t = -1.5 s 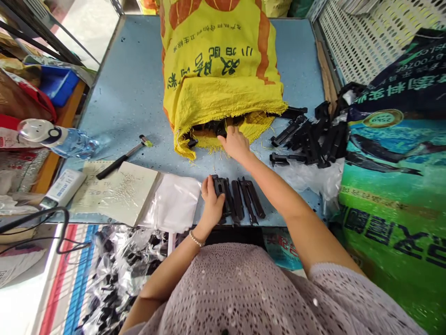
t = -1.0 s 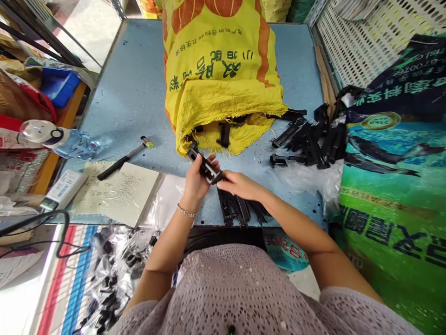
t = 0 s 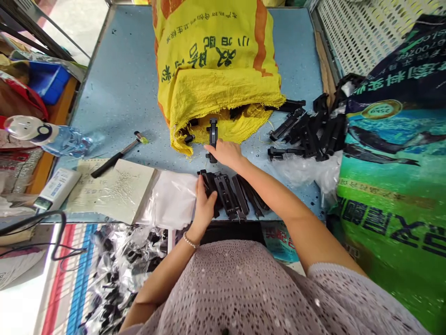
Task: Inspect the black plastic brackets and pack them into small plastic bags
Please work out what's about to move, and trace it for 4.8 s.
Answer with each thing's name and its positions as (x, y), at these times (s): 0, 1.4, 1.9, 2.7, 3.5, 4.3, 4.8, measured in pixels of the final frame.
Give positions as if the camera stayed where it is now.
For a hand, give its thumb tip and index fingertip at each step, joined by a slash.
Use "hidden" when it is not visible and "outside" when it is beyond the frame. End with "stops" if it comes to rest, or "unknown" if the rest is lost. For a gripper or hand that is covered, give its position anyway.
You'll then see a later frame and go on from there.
black plastic bracket: (213, 139) (191, 173) (191, 176) (201, 187) (195, 183) (170, 206) (90, 272)
black plastic bracket: hidden hidden hidden hidden (215, 185) (215, 185) (213, 194)
small clear plastic bag: hidden hidden hidden hidden (176, 197) (178, 196) (111, 270)
right hand: (208, 144)/(218, 147) (206, 196)/(216, 207) (205, 204)/(215, 208) (229, 179)/(226, 177) (209, 193)/(201, 196) (188, 212)/(193, 220) (218, 184)/(203, 185)

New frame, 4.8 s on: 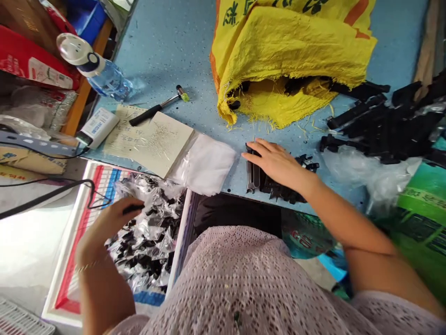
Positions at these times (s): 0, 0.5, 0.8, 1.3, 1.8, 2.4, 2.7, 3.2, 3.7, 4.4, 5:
black plastic bracket: (253, 169) (259, 158) (263, 150) (238, 154) (224, 164) (143, 218) hidden hidden hidden hidden hidden
black plastic bracket: (268, 182) (268, 182) (268, 182) (268, 182) (268, 182) (268, 182) (268, 182) (268, 182) (274, 168) (242, 151) (227, 188)
small clear plastic bag: (209, 165) (209, 165) (210, 162) (208, 162) (220, 163) (159, 217) hidden hidden hidden hidden hidden
left hand: (144, 210)/(143, 206) (188, 195)/(190, 193) (218, 173)/(218, 178) (206, 172)/(215, 168) (222, 195)/(238, 184) (142, 224)/(140, 209) (131, 188)/(126, 185) (173, 196)/(173, 199) (216, 172)/(213, 175) (203, 174)/(209, 168) (200, 174)/(207, 155)

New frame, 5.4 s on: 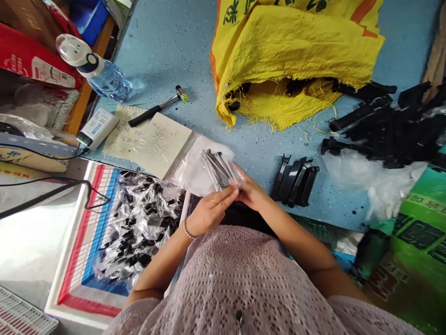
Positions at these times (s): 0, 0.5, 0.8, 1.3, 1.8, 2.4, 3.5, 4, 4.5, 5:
black plastic bracket: (220, 171) (158, 223) hidden hidden hidden hidden hidden hidden hidden hidden
black plastic bracket: (282, 179) (282, 179) (282, 179) (277, 179) (277, 173) (229, 162) (198, 194) (133, 232) hidden hidden
small clear plastic bag: (218, 169) (164, 221) hidden hidden hidden hidden hidden hidden hidden hidden
small clear plastic bag: hidden (206, 165) (206, 165) (206, 165) (209, 162) (203, 165) (195, 183) (147, 220) hidden hidden
left hand: (224, 206)/(238, 192) (135, 224)/(141, 221) (120, 191)/(120, 190) (179, 199)/(181, 202) (215, 173)/(213, 175) (206, 170)/(206, 169) (211, 212)/(206, 191) (141, 243)/(138, 225) unknown
right hand: (230, 178)/(228, 173) (201, 216)/(199, 218) (209, 205)/(209, 208) (278, 185)/(271, 183) (292, 171)/(284, 171) (240, 174)/(238, 172) (218, 211)/(208, 201) (210, 174)/(210, 160) (220, 178)/(219, 165) (298, 187)/(310, 180)

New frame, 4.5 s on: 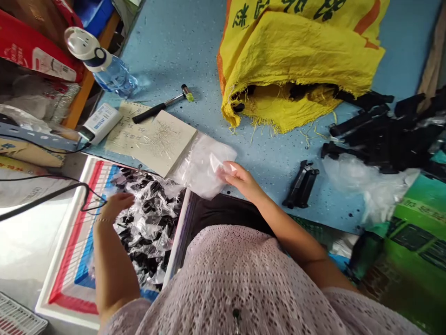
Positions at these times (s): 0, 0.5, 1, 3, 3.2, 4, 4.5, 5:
black plastic bracket: (301, 185) (301, 185) (223, 171) (230, 188) (234, 175) (152, 231) hidden hidden
small clear plastic bag: (210, 165) (212, 162) (212, 163) (217, 172) (227, 163) (169, 222) hidden hidden
right hand: (223, 177)/(222, 165) (298, 188)/(309, 182) (229, 177)/(222, 177) unknown

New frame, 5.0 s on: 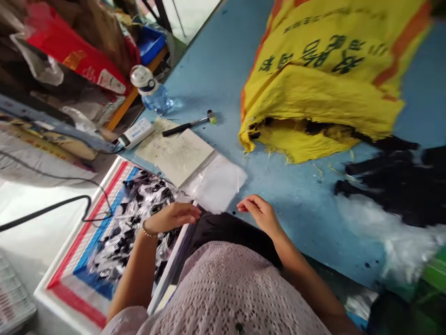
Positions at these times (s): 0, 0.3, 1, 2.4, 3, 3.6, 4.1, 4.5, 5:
yellow woven sack: (328, 74) (366, 32) (352, 29) (388, 80) stops
black plastic bracket: hidden hidden hidden (309, 190) (298, 203) (354, 225) stops
black plastic bracket: hidden hidden hidden (317, 149) (317, 149) (346, 190) (307, 183) (340, 212) (340, 212)
black plastic bracket: hidden hidden hidden (349, 131) (349, 131) (349, 131) (349, 131) (343, 132) (304, 193)
left hand: (195, 219)/(196, 208) (276, 135)/(278, 131) (276, 115)/(268, 104) (297, 182)/(286, 184) (280, 193)/(278, 181) (303, 181)/(292, 192) (279, 180)/(272, 165) (288, 193)/(279, 172) (300, 180)/(291, 184)
right hand: (245, 202)/(242, 206) (302, 147)/(297, 138) (318, 109)/(322, 103) (282, 212)/(281, 212) (305, 155)/(311, 154) (311, 166)/(301, 174) (296, 171)/(286, 178) (318, 145)/(327, 138) (299, 172)/(294, 176)

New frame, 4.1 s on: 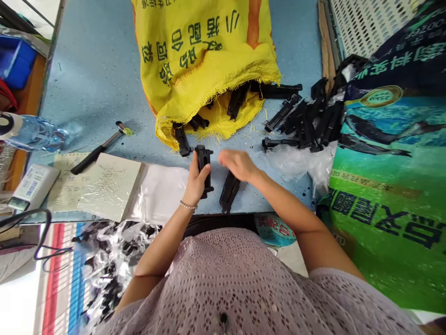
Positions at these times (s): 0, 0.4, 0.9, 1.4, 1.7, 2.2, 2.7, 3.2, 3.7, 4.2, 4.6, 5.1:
black plastic bracket: (230, 191) (230, 191) (230, 191) (230, 191) (230, 191) (230, 191) (230, 191) (248, 192) (256, 187) (265, 179) (265, 179) (262, 174)
black plastic bracket: (203, 171) (224, 191) (224, 191) (224, 191) (224, 191) (224, 191) (224, 191) (235, 182) (242, 173) (240, 167) (239, 162) (243, 169)
black plastic bracket: (237, 100) (238, 101) (212, 179) (198, 176) (216, 185) (222, 188) stops
black plastic bracket: (199, 122) (199, 122) (199, 122) (199, 122) (195, 122) (195, 166) (189, 170) (205, 185) (207, 195) stops
black plastic bracket: (182, 140) (182, 140) (182, 140) (182, 140) (182, 140) (182, 140) (182, 140) (182, 140) (181, 139) (203, 171) (195, 167) (200, 183)
left hand: (211, 166)/(204, 154) (222, 174)/(211, 158) (215, 163)/(217, 168) (207, 166)/(197, 153) (216, 175)/(203, 160) (208, 162)/(208, 157) (196, 164)/(198, 166) (202, 181)/(203, 176) (190, 149)/(184, 144) (209, 180)/(206, 159) (202, 166)/(191, 148) (205, 182)/(199, 170)
right hand: (217, 153)/(218, 161) (233, 118)/(238, 108) (215, 155)/(220, 158) (205, 166)/(209, 170) (202, 122)/(206, 121) (211, 179)/(213, 172) (200, 192)/(208, 189) (235, 178)/(240, 169) (240, 167)/(237, 166) (218, 153)/(217, 154) (209, 165)/(214, 176) (245, 178)/(246, 165)

